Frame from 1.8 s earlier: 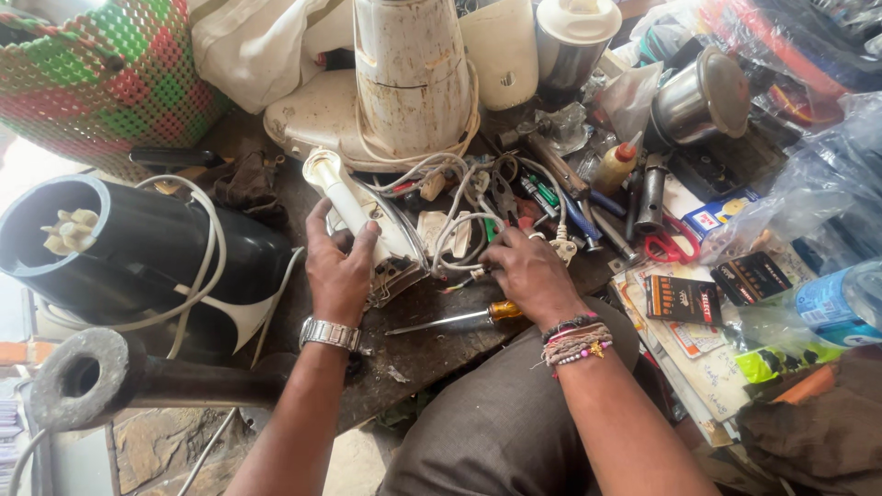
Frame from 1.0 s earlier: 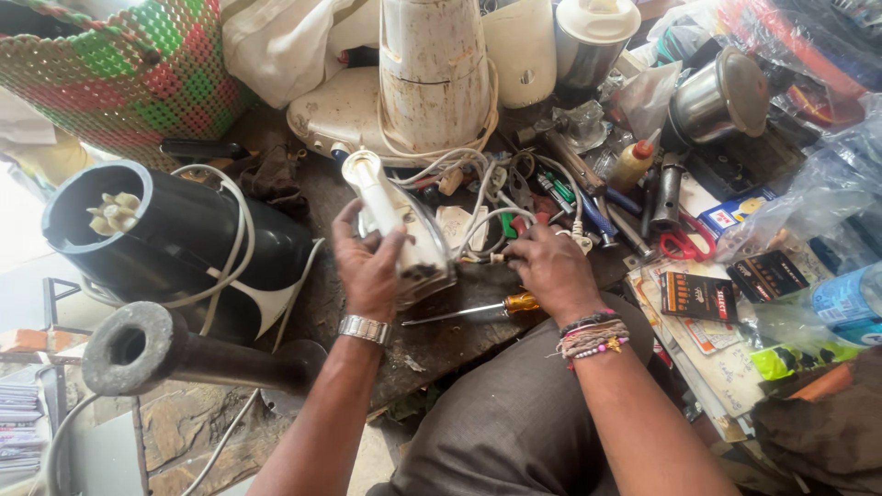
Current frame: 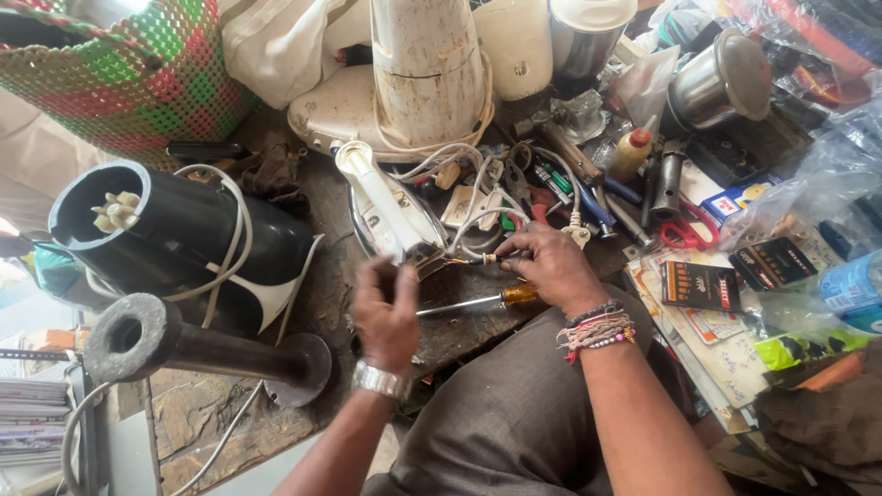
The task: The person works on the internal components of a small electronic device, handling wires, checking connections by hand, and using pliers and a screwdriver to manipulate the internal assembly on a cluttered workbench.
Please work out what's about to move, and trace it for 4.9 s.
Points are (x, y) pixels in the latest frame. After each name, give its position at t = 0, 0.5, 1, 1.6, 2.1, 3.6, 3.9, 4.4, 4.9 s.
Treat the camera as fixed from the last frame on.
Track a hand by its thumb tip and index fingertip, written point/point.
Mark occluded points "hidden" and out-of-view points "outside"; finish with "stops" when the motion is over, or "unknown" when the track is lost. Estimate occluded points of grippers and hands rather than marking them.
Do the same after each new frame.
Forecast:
grey power cord with three-pin plug: (489, 218) (491, 233) (487, 231) (483, 235) (488, 236) (495, 237) (489, 237) (487, 235) (478, 247)
left hand: (407, 267)/(396, 259) (456, 275)/(458, 270) (446, 271)/(451, 270) (456, 277)/(445, 265) (445, 268)/(443, 266) (438, 284)/(438, 275) (428, 255)/(421, 248) (482, 270)/(484, 262) (452, 253)/(454, 248)
right hand: (505, 268)/(501, 253) (485, 282)/(479, 250) (469, 274)/(467, 261) (469, 271)/(466, 265) (470, 275)/(468, 274) (463, 289)/(460, 283) (468, 280)/(467, 274) (493, 258)/(488, 253) (480, 241)/(485, 205)

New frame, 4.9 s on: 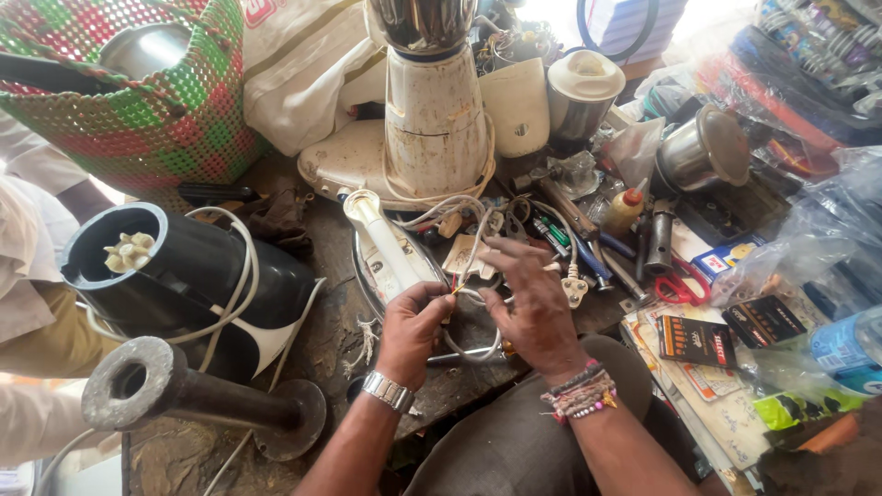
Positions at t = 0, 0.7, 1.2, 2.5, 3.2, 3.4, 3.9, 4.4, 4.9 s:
left hand: (450, 299)/(452, 294) (452, 308)/(456, 302) (452, 307)/(455, 300) (454, 314)/(459, 306) (459, 333)/(465, 321) (458, 334)/(464, 322) (460, 333)/(466, 321) (457, 333)/(465, 321) (465, 332)/(470, 321)
right hand: (480, 289)/(486, 255) (482, 298)/(483, 298) (496, 287)/(489, 288) (498, 285)/(495, 285) (482, 305)/(493, 311) (492, 298)/(491, 300) (477, 308)/(488, 309) (494, 306)/(485, 300) (486, 296)/(497, 306)

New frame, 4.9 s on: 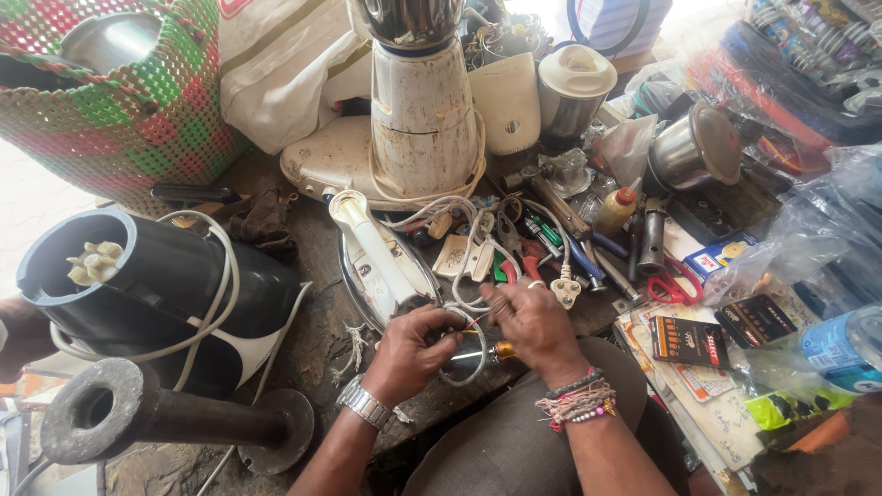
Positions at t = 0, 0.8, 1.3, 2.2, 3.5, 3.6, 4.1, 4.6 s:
left hand: (458, 337)/(463, 325) (473, 341)/(480, 327) (469, 340)/(474, 325) (469, 336)/(473, 323) (411, 284)/(399, 274) (390, 285)/(371, 268) (408, 305)/(380, 263) (421, 303)/(407, 265)
right hand: (480, 299)/(490, 308) (472, 305)/(483, 308) (472, 305)/(476, 305) (474, 305)/(480, 310) (461, 332)/(463, 314) (466, 332)/(469, 316) (472, 318)/(478, 311) (475, 314)/(471, 308)

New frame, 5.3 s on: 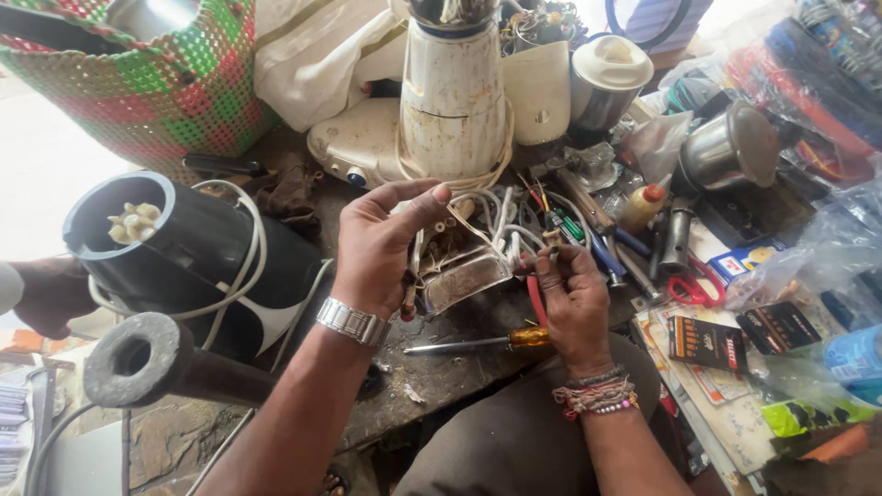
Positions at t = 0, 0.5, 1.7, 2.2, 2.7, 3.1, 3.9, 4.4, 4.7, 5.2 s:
white clothes iron: (452, 252) (473, 265) (463, 241) (463, 243) (459, 243) (464, 241) (471, 238) stops
grey power cord with three-pin plug: (521, 237) (528, 244) (530, 230) (530, 237) (527, 245) (520, 255) (518, 294) (516, 301) stops
left hand: (437, 192)/(438, 181) (477, 209)/(481, 201) (478, 290)/(442, 188) (487, 297)/(459, 187) (481, 297)/(444, 228) (485, 299)/(468, 224) (477, 307)/(498, 259) (483, 309)/(489, 249) (482, 308)/(488, 260) (482, 316)/(493, 270)
right hand: (540, 258)/(539, 254) (558, 256)/(553, 252) (505, 282)/(525, 263) (523, 279)/(514, 259) (485, 316)/(493, 307) (489, 310)/(498, 298) (499, 220)/(489, 190) (502, 230)/(519, 220) (508, 258)/(527, 247) (500, 261)/(473, 242)

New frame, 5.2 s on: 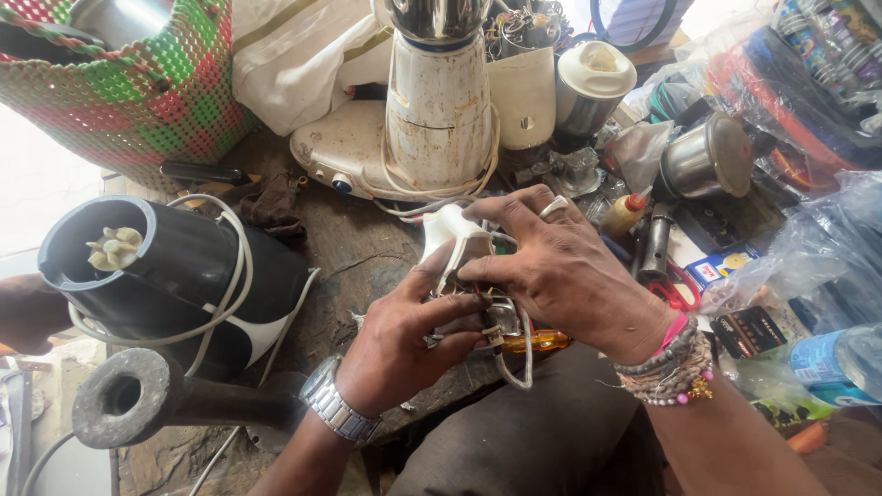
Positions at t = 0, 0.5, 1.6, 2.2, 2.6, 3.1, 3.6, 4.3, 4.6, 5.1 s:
grey power cord with three-pin plug: (514, 331) (511, 329) (513, 335) (518, 325) (519, 329) (515, 302) (517, 331) (511, 353) stops
left hand: (474, 345)/(484, 300) (477, 343)/(486, 294) (477, 346)/(479, 281) (478, 349)/(478, 285) (476, 353)/(478, 291) stops
right hand: (492, 291)/(465, 273) (504, 285)/(492, 267) (497, 281)/(500, 270) (513, 286)/(510, 263) (507, 288)/(516, 277) (509, 326)/(519, 317) (502, 289)/(503, 273) (490, 291)/(492, 273) (496, 297)/(495, 279) (493, 290)/(495, 271)

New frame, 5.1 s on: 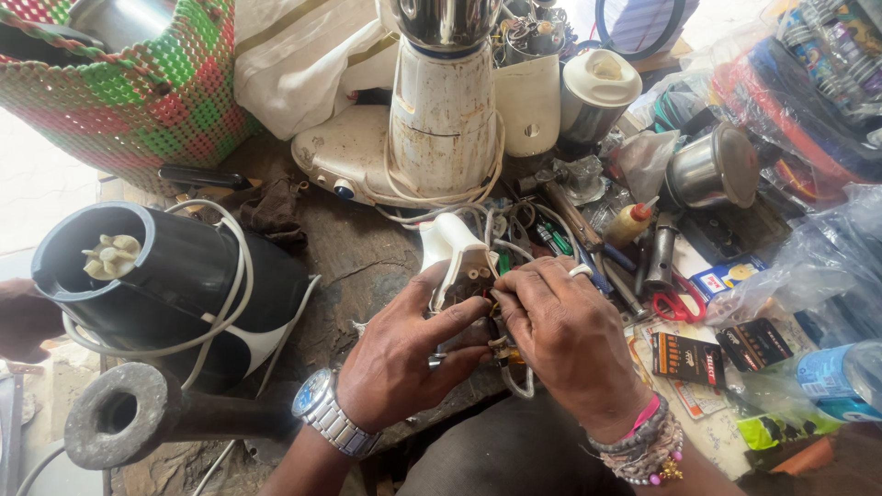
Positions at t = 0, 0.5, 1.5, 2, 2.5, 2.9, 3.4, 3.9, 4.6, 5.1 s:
grey power cord with three-pin plug: (514, 361) (513, 362) (516, 370) (524, 302) stops
blue-handled pliers: (595, 259) (595, 259) (595, 259) (590, 253) (587, 241) (590, 248) (592, 253) (582, 250) (603, 204) (721, 262)
right hand: (500, 298)/(502, 279) (500, 295)/(507, 285) (508, 310)/(507, 300) (591, 280)/(604, 269) (592, 252)/(610, 242) (575, 261)/(602, 256) (619, 254)/(619, 252) (596, 256)/(641, 226) (628, 210)/(645, 201) (741, 344)/(717, 345)

